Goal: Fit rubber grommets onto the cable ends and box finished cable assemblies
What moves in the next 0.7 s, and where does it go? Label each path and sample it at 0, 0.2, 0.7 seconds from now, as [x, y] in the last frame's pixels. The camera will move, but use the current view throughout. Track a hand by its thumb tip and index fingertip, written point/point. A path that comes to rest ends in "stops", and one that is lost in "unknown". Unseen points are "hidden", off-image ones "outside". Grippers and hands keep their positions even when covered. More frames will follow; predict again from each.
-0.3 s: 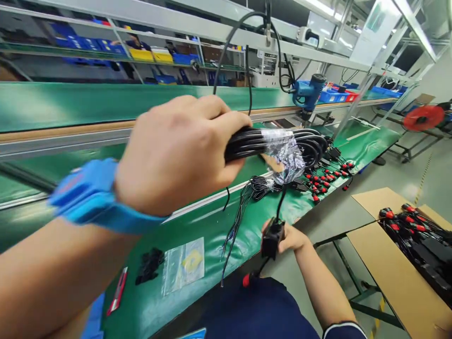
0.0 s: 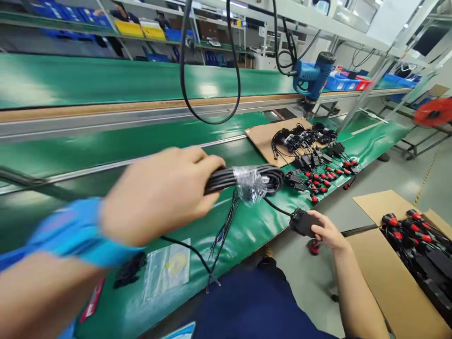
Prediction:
coiled black cable assembly with inline box and red connector: [247, 184] [261, 195] [267, 199]
left hand: [234, 191]/[224, 175] [250, 197]/[250, 189] [259, 204]/[256, 197]
right hand: [309, 226]/[301, 214] [312, 208]/[309, 203] [302, 193]/[303, 192]

